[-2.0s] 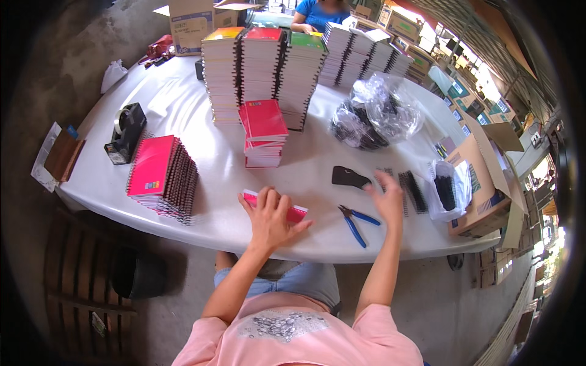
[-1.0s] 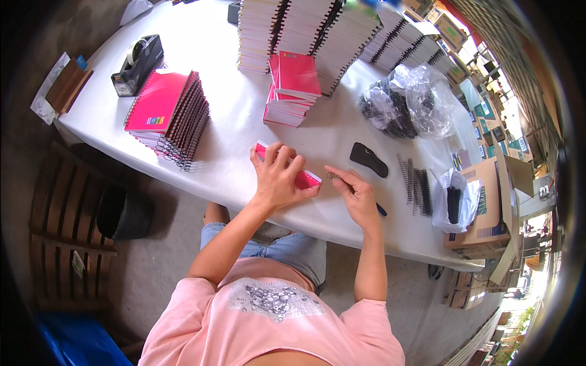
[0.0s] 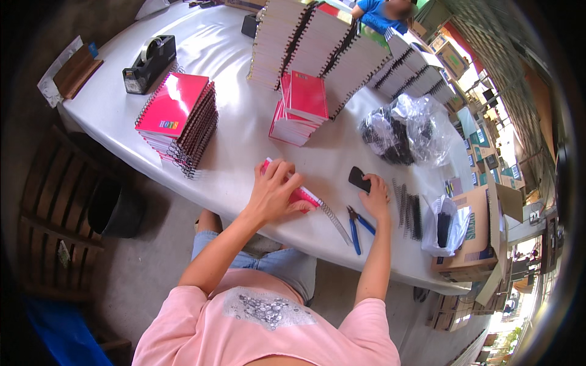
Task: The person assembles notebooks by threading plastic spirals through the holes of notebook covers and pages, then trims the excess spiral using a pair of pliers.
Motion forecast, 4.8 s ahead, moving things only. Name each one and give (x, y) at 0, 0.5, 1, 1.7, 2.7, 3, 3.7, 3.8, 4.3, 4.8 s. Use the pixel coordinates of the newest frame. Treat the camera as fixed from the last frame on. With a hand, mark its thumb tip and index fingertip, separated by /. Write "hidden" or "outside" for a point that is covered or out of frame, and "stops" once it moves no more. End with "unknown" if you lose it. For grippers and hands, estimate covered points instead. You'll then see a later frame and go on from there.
pink notebook: (290, 186) (289, 184) (286, 185) (292, 187) (282, 180) (275, 183) (265, 169) (265, 168) (272, 163) (286, 172)
black spiral coil: (333, 221) (326, 217) (316, 215) (306, 191) (293, 172) (279, 166) (278, 159) (278, 159) (281, 156) (295, 155)
flat black rubber pad: (364, 182) (339, 210) (313, 196) (301, 171) (363, 178) stops
blue-handled pliers: (358, 224) (358, 224) (358, 224) (358, 224) (350, 224) (319, 209) (280, 195) (281, 196) (281, 204) (351, 220)
left hand: (313, 209)/(297, 185) (308, 207)/(294, 184) (301, 202)/(284, 179) (300, 197)/(273, 154) (275, 168)/(248, 135) (264, 171)/(222, 140) (267, 176)/(224, 141) (269, 177)/(226, 144) (266, 177)/(229, 155) (236, 172)/(211, 141)
right hand: (372, 191)/(371, 180) (337, 211)/(338, 196) (316, 198)/(306, 186) (306, 186)/(297, 172) (344, 229)/(359, 212) (318, 214)/(326, 197) (281, 203)/(284, 181) (281, 204)/(285, 181) (295, 209)/(284, 196) (311, 178)/(322, 151)

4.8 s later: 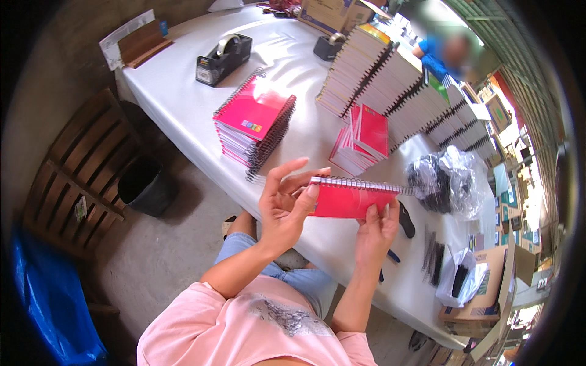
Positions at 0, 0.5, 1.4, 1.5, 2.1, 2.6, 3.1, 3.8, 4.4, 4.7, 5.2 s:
pink notebook: (353, 199) (334, 81) (259, 107) (254, 105) stops
pink notebook: (373, 131) (373, 131) (373, 131) (373, 131) (381, 135) (342, 208) stops
black spiral coil: (366, 186) (337, 107) (245, 87) (240, 89) (240, 89) (240, 89) hidden hidden hidden hidden hidden
black spiral coil: hidden hidden hidden hidden hidden (432, 244) (436, 243) (367, 236) (369, 237) (369, 243) (374, 244)
left hand: (311, 187)/(291, 152) (233, 111)/(230, 101) (215, 100)/(235, 94) (209, 102)/(226, 93) (360, 221)/(368, 195) (357, 232)/(347, 205) (356, 226)/(350, 208) (353, 229)/(347, 210) (354, 230)/(346, 214) (355, 231)/(347, 212) (355, 230)/(345, 208)
right hand: (368, 209)/(381, 186) (324, 52)/(322, 26) (295, 83)/(283, 87) (299, 87)/(301, 82) (398, 157)/(403, 153) (426, 244)/(437, 242) (436, 250)/(445, 235) (370, 233)/(365, 230) (371, 234)/(363, 229) (371, 236)/(365, 230) (392, 226)/(393, 214)

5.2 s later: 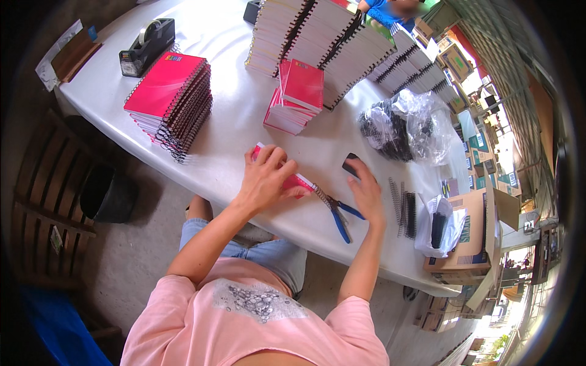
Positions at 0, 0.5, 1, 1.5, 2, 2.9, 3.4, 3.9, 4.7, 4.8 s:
pink notebook: (284, 171) (285, 173) (287, 174) (292, 177) (290, 171) (292, 178) (290, 185) (297, 183) (294, 180) (292, 181)
black spiral coil: (330, 205) (326, 214) (323, 205) (322, 206) (321, 199) (323, 197) (323, 212) (331, 199) (334, 190) (334, 189)
flat black rubber pad: (355, 167) (319, 187) (335, 192) (337, 190) (314, 179) (356, 172) (328, 188) (337, 161) stops
blue-handled pliers: (342, 214) (342, 214) (342, 214) (342, 214) (342, 214) (342, 214) (342, 214) (342, 214) (329, 211) (325, 207)
left hand: (306, 193)/(290, 171) (302, 199)/(287, 174) (302, 195)/(289, 173) (303, 191)/(288, 169) (299, 187)/(284, 159) (298, 186)/(288, 169) (296, 199)/(290, 179) (303, 189)/(302, 171) stops
right hand: (350, 182)/(349, 169) (320, 198)/(312, 187) (320, 193)/(314, 179) (331, 187)/(333, 177) (320, 180)/(313, 170) (346, 187)/(357, 177) (315, 189)/(312, 180) (360, 199)/(374, 180) (317, 220)/(325, 196) (314, 216)/(322, 192)

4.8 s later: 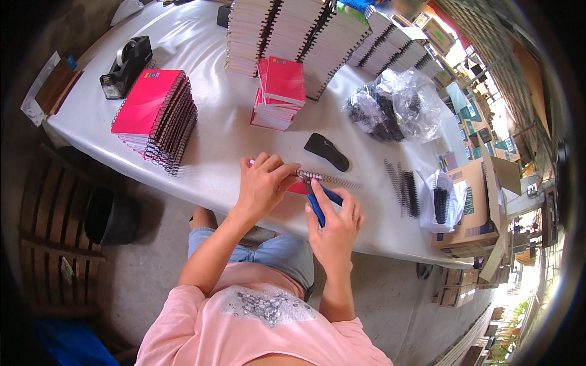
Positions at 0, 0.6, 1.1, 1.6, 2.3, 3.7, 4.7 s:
pink notebook: (286, 177) (285, 174) (287, 180) (291, 190) (287, 192) (293, 177) (279, 163)
black spiral coil: (328, 178) (328, 171) (327, 187) (321, 206) (317, 214) (305, 170) (294, 154)
flat black rubber pad: (327, 152) (327, 152) (327, 152) (351, 172) (317, 199) (344, 161) (344, 161)
blue-handled pliers: (320, 199) (318, 198) (369, 188) (363, 197) (363, 197) (371, 194) (285, 207)
left hand: (296, 178)/(297, 167) (294, 178)/(300, 165) (304, 191)/(298, 170) (297, 199)/(285, 179) (296, 200)/(276, 177) (285, 178)/(260, 137) (271, 173)/(246, 145)
right hand: (311, 208)/(316, 184) (307, 201)/(322, 185) (361, 188)/(376, 172) (338, 176)/(325, 161) (309, 198)/(305, 188) (364, 203)/(378, 189) (294, 220)/(286, 200)

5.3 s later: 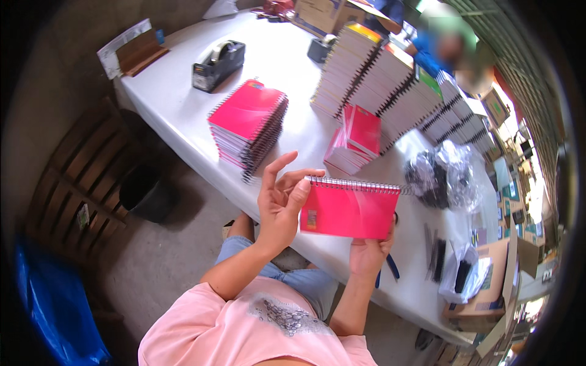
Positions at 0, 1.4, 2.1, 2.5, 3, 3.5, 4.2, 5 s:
pink notebook: (349, 210) (250, 106) stops
pink notebook: (364, 129) (365, 133) (351, 174) (336, 226) (333, 218) (335, 221) stops
black spiral coil: (357, 185) (233, 93) stops
black spiral coil: hidden hidden hidden hidden (427, 232) (381, 249) (373, 246) (371, 248)
left hand: (304, 182)/(289, 150) (147, 128)/(159, 102) (349, 206)/(329, 153) (350, 249)/(351, 221) (352, 237)/(345, 223) (352, 239)/(343, 224) (354, 243)/(345, 229) (353, 241)/(348, 225)
right hand: (369, 226)/(382, 202) (360, 126)/(380, 121) (355, 188)/(378, 168) (384, 235)/(401, 215) (427, 240)/(430, 231) (383, 241)/(380, 234) (365, 244)/(366, 236) (373, 242)/(372, 233)

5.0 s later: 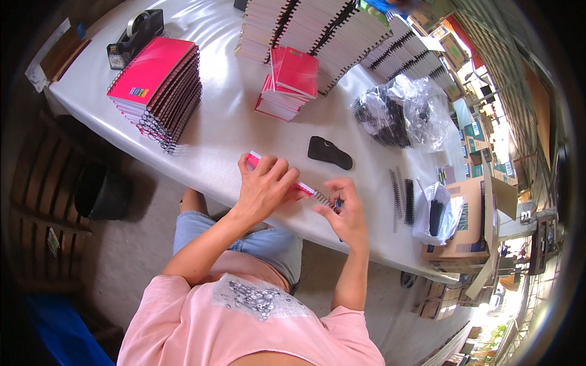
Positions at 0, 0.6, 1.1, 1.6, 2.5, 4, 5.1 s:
pink notebook: (279, 178) (280, 179) (288, 181) (280, 177) (287, 177) (259, 148) (160, 45)
black spiral coil: (325, 200) (326, 209) (328, 209) (317, 201) (297, 174) (276, 137) (171, 77)
flat black rubber pad: (330, 153) (354, 173) (343, 196) (311, 194) (320, 146) (339, 171) (339, 171)
blue-handled pliers: (339, 209) (339, 209) (339, 209) (339, 209) (339, 209) (276, 190) hidden
left hand: (303, 195)/(293, 177) (304, 201)/(288, 180) (299, 196)/(282, 171) (298, 188)/(269, 150) (281, 168)/(261, 147) (257, 154)/(212, 122) (95, 99)/(98, 81)
right hand: (326, 193)/(323, 183) (348, 187)/(343, 170) (326, 190)/(315, 179) (314, 179)/(301, 167) (331, 162)/(326, 145) (290, 199)/(281, 179) (144, 47)/(116, 26)

